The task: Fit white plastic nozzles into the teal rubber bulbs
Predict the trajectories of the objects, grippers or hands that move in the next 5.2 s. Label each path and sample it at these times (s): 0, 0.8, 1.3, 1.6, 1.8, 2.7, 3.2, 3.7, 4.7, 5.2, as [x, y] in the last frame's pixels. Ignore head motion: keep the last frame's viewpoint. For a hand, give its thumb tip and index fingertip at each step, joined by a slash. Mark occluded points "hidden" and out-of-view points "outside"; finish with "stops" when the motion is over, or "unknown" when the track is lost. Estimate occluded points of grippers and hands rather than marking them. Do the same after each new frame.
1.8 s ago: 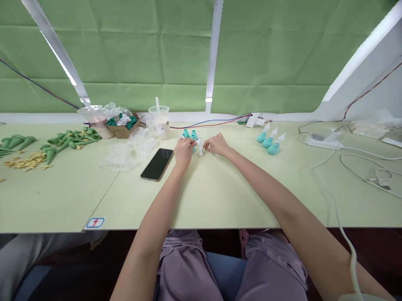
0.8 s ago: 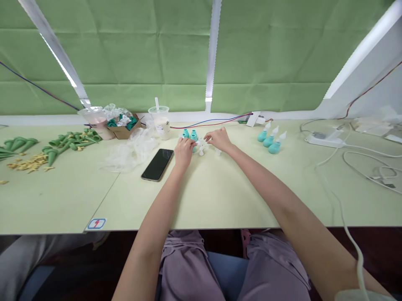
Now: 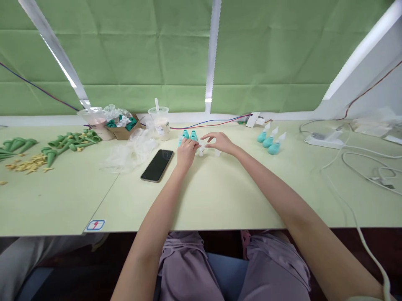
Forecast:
teal rubber bulb: hidden hidden hidden hidden [180, 142] [181, 142] [196, 141] [208, 150] [179, 145] [180, 146]
left hand: [200, 145]/[198, 146] [192, 139]/[191, 138] [188, 138]/[188, 139] [185, 138]/[186, 139] [181, 137]/[181, 136] [182, 145]/[179, 140] [195, 135]/[196, 133] [210, 144]/[211, 140] [180, 141]/[178, 138] [180, 143]/[173, 134]
right hand: [205, 145]/[201, 141] [205, 148]/[206, 147] [203, 147]/[202, 146] [204, 147]/[204, 147] [205, 147]/[204, 148] [204, 146]/[204, 147] [206, 134]/[204, 133] [215, 136]/[213, 139] [209, 146]/[206, 145] [209, 150]/[206, 150]

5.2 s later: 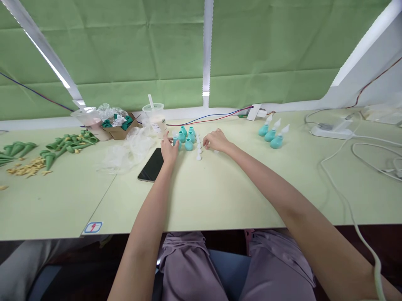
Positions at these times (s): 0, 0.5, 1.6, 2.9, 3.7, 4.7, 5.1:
teal rubber bulb: [276, 143] [276, 143] [276, 143] [273, 133] [203, 142] [178, 143] [177, 148]
teal rubber bulb: [177, 144] [177, 139] [180, 135] [181, 135] hidden hidden hidden
white plastic nozzle: [285, 130] [285, 130] [285, 130] hidden [214, 137] [225, 138] [223, 140]
left hand: [177, 141]/[170, 132] [181, 139]/[179, 133] [186, 133]/[183, 134] [178, 136]/[172, 132] [208, 144]/[209, 136] [181, 138]/[177, 136] [180, 144]/[175, 141]
right hand: [207, 147]/[204, 147] [200, 135]/[199, 135] [228, 129]/[229, 124] [265, 121]/[268, 112] [214, 137]/[210, 135] [222, 138]/[220, 137] [220, 142]/[219, 139]

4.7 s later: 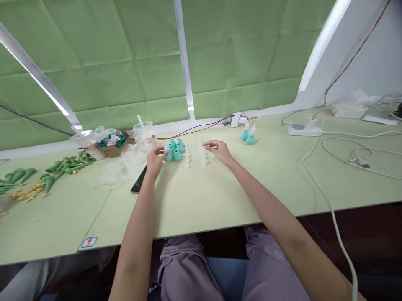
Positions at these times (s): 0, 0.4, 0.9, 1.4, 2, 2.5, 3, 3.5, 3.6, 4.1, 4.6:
white plastic nozzle: [205, 147] [204, 149] [203, 151] [200, 153] [192, 153] [192, 154] [194, 154] [193, 155] [193, 155] [186, 151] [177, 150]
left hand: [169, 151]/[166, 149] [169, 156]/[165, 154] [169, 157]/[166, 155] [181, 151]/[176, 144] [192, 154]/[195, 157] [192, 155]/[194, 160] [192, 156]/[194, 160] [193, 156]/[194, 158] [193, 155]/[194, 157] [185, 152]/[187, 154] [177, 151]/[180, 154]
right hand: [205, 147]/[203, 147] [203, 151]/[202, 149] [201, 154]/[203, 151] [198, 155]/[201, 152] [194, 154]/[193, 150] [194, 153]/[194, 153] [196, 153]/[195, 155] [196, 153]/[196, 152] [195, 154]/[195, 150] [197, 156]/[196, 156] [185, 189]/[184, 190]

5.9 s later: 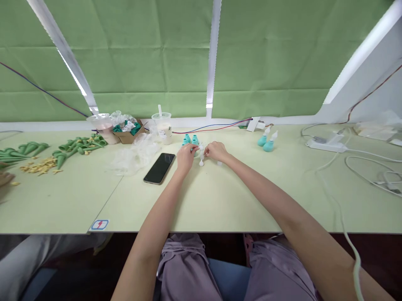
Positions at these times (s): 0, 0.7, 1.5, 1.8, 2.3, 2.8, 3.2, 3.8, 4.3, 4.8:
teal rubber bulb: [268, 146] [268, 146] [268, 146] [268, 146] [265, 140] [209, 153] [210, 154] [191, 149] [192, 152] [193, 153]
white plastic nozzle: [199, 150] [203, 154] [202, 167] stops
white plastic nozzle: [274, 136] [274, 136] hidden hidden [267, 128] [220, 146] [222, 148] [228, 146] [225, 149] [223, 152]
left hand: [198, 147]/[199, 148] [203, 150]/[201, 152] [203, 164]/[203, 163] [203, 164]/[203, 163] [205, 148]/[202, 146] [217, 153]/[215, 149] [217, 155]/[214, 152] [196, 145]/[193, 141] [197, 151]/[194, 147] [201, 149]/[199, 140]
right hand: [207, 154]/[204, 155] [212, 149]/[211, 150] [271, 133]/[270, 128] [275, 133]/[277, 129] [261, 127]/[260, 129] [221, 148]/[223, 143] [222, 147]/[228, 147] [228, 146]/[226, 145] [225, 151]/[226, 149] [223, 155]/[224, 152]

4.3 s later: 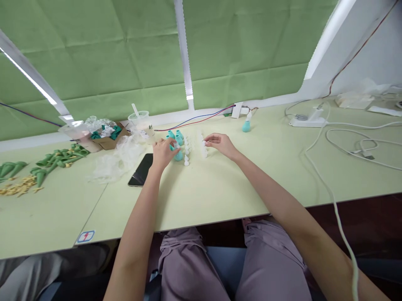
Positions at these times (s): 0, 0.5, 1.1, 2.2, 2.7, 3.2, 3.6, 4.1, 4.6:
white plastic nozzle: [205, 142] [203, 145] [196, 145] [199, 145] [198, 144] [198, 144] [191, 148] [191, 153] [188, 167]
left hand: [179, 148]/[176, 144] [182, 145]/[179, 136] [192, 146]/[198, 142] [194, 148]/[197, 146] [196, 147]/[197, 144] [196, 146]/[197, 141] [190, 146]/[191, 145] [190, 150]/[190, 151] [189, 163]/[189, 163]
right hand: [205, 145]/[206, 142] [202, 148]/[205, 145] [197, 145]/[197, 143] [199, 144]/[197, 142] [199, 143]/[199, 143] [201, 140]/[200, 141] [200, 138]/[201, 140] [193, 149]/[193, 150] [193, 147]/[193, 148]

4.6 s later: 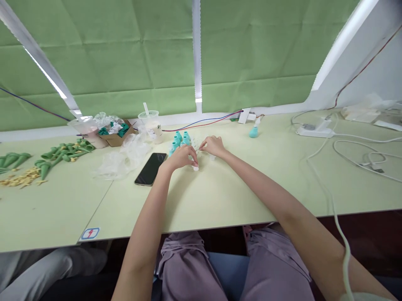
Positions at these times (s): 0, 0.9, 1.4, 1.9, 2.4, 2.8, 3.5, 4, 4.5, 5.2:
teal rubber bulb: hidden hidden [183, 154] [184, 155] [182, 149] [182, 148] [182, 148] [195, 148] [202, 153] [197, 152]
left hand: [198, 165]/[197, 164] [199, 154]/[198, 151] [184, 150]/[182, 141] [185, 151]/[184, 149] [184, 141]/[182, 137] [183, 141]/[180, 137] [185, 142]/[183, 138] [200, 146]/[203, 138] [210, 147]/[212, 141] [205, 147]/[206, 141]
right hand: [201, 149]/[201, 150] [201, 154]/[199, 156] [203, 156]/[201, 156] [203, 152]/[199, 151] [202, 154]/[202, 152] [202, 156]/[202, 152] [202, 154]/[203, 152] [200, 145]/[200, 143] [212, 144]/[209, 144] [220, 136]/[218, 139]

